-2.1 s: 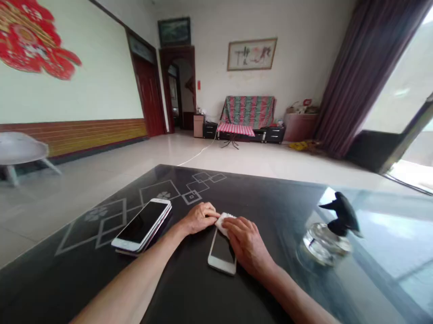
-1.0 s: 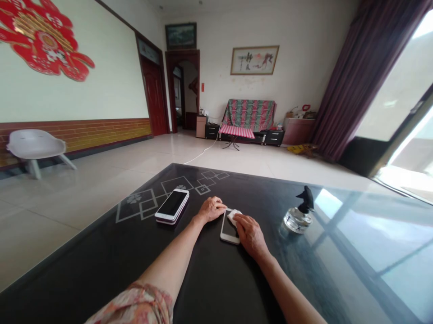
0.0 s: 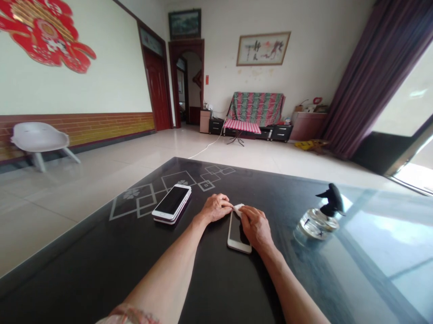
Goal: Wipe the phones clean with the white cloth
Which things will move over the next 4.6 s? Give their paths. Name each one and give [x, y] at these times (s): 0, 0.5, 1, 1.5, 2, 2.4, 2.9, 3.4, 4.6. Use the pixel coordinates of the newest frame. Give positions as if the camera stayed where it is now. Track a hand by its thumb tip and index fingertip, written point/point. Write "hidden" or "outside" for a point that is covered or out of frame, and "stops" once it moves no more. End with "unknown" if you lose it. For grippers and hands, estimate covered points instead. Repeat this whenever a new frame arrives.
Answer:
white cloth: [239, 210] [236, 218] [234, 228] [242, 212] [230, 236] [238, 219] [243, 217] [231, 236] [239, 227]
right hand: [244, 213]/[237, 211] [244, 223]/[238, 225] [244, 234]/[236, 235] [246, 218]/[239, 214] [243, 246]/[235, 246] [244, 226]/[237, 225] [248, 222]/[243, 222] [243, 242]/[236, 246] [248, 235]/[244, 237]

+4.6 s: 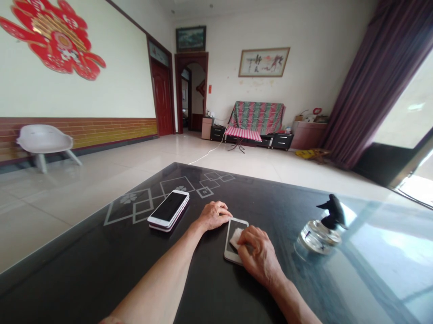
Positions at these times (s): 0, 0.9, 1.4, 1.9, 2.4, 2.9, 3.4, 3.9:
white cloth: [237, 238] [245, 223] [230, 250] [240, 225] [243, 222] [239, 223] [236, 216] [231, 223]
right hand: [246, 246]/[241, 248] [250, 229]/[244, 227] [243, 257]/[238, 263] [244, 230]/[238, 229] [245, 231]/[239, 224] [245, 234]/[236, 230] [238, 222]/[233, 221] [238, 231]/[232, 234]

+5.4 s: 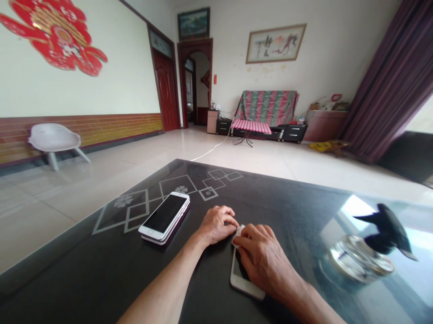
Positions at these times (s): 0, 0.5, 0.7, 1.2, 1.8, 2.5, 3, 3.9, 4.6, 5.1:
white cloth: [239, 234] [243, 227] [239, 233] [234, 258] [233, 268] [248, 267] [240, 269] [259, 280] [262, 233] [262, 225]
right hand: [242, 244]/[237, 249] [245, 237]/[237, 237] [241, 244]/[235, 249] [240, 265]/[233, 272] [242, 286]/[237, 298] [266, 284]/[258, 302] [250, 284]/[242, 299] [274, 280]/[264, 295] [264, 238]/[260, 249] [264, 232]/[258, 236]

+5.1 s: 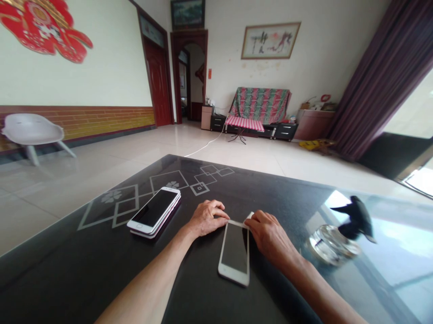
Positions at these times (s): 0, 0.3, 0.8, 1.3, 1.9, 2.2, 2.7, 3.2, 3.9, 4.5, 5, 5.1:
white cloth: [250, 218] [249, 219] [251, 215] [244, 218] [231, 215] [242, 218] [246, 221] [236, 216] [247, 218] [239, 219] [245, 221] [251, 221]
right hand: [250, 224]/[245, 228] [251, 225]/[246, 231] [256, 223]/[247, 220] [248, 225]/[240, 229] [235, 222]/[225, 223] [246, 226]/[238, 227] [248, 229]/[240, 227] [238, 227]/[226, 222] [251, 227]/[241, 226] [246, 231]/[234, 229] [251, 229]/[242, 230] [255, 229]/[246, 231]

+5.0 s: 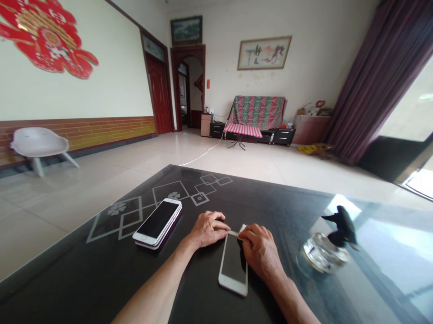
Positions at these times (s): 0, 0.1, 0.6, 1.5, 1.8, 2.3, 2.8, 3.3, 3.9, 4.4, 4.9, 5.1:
white cloth: [242, 230] [247, 230] [236, 226] [245, 228] [234, 227] [249, 230] [235, 228] [236, 228] [238, 228] [249, 232] [248, 241] [243, 253]
right hand: [248, 238]/[239, 239] [252, 238]/[244, 239] [240, 237]/[227, 233] [249, 236]/[242, 236] [236, 235]/[230, 235] [251, 237]/[244, 238] [238, 236]/[229, 235] [255, 238]/[251, 242] [242, 236]/[235, 237] [253, 241]/[244, 238] [253, 257]/[240, 253] [250, 273]/[237, 272]

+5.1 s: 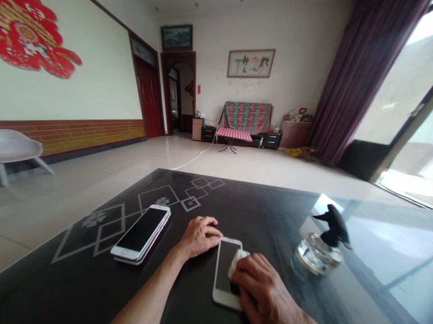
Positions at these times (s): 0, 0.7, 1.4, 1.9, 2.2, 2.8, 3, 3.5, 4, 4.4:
white cloth: [237, 262] [241, 237] [233, 270] [241, 237] [234, 273] [236, 262] [238, 240] [239, 250] [235, 258] [237, 240]
right hand: [245, 284]/[232, 284] [246, 252]/[234, 249] [240, 293]/[232, 298] [244, 251]/[234, 248] [246, 290]/[235, 295] [244, 279]/[233, 283] [243, 256]/[232, 253] [255, 271]/[236, 267] [246, 277]/[232, 278] [251, 262]/[233, 255]

